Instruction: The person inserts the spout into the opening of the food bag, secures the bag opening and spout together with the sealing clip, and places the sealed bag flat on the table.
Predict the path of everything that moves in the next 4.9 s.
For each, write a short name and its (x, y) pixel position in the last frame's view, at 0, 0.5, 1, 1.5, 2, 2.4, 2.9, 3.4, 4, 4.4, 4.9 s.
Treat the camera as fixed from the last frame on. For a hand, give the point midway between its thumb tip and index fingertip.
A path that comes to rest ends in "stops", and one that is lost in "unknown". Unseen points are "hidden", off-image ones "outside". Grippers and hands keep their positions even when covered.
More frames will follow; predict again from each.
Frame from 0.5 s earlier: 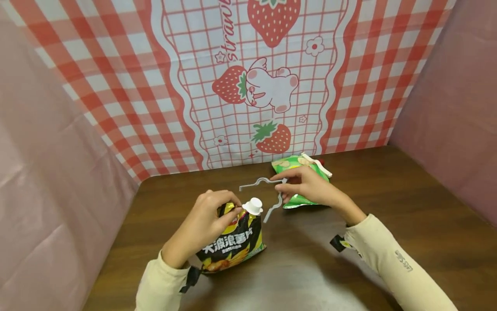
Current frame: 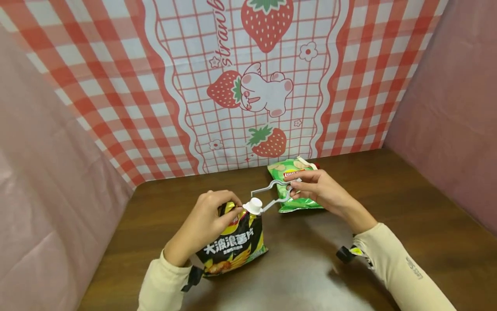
gray sealing clip: (277, 191) (280, 185) (263, 202) (253, 217) (252, 210) (250, 215) (250, 216) (249, 215) (249, 215) (249, 214) (249, 210)
left hand: (248, 208) (247, 209) (246, 207) (246, 205) (246, 204) (247, 207) (245, 208) (245, 210) (243, 209) (240, 207) (231, 199)
right hand: (292, 181) (297, 177) (279, 191) (267, 200) (268, 201) (263, 209) (264, 207) stops

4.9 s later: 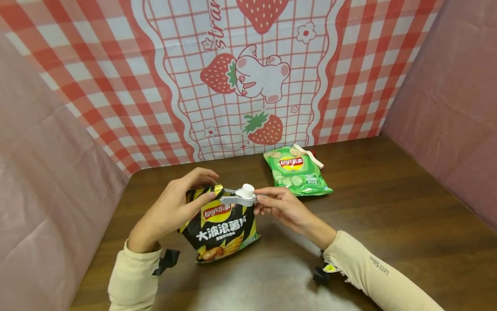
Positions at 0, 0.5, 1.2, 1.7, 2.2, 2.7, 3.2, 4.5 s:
black chip bag: (222, 225) (222, 227) (224, 231) (226, 231) (228, 228) (230, 223) (230, 220) (231, 181)
gray sealing clip: (243, 199) (241, 193) (242, 196) (246, 200) (247, 198) (251, 193) (251, 191) (248, 151)
white capped spout: (246, 191) (244, 186) (246, 189) (251, 195) (251, 193) (255, 188) (257, 186) (249, 146)
left hand: (224, 188) (223, 194) (231, 194) (236, 195) (235, 195) (239, 190) (211, 189) (222, 182)
right hand: (260, 195) (259, 193) (255, 198) (253, 205) (253, 203) (256, 197) (264, 202) (256, 199)

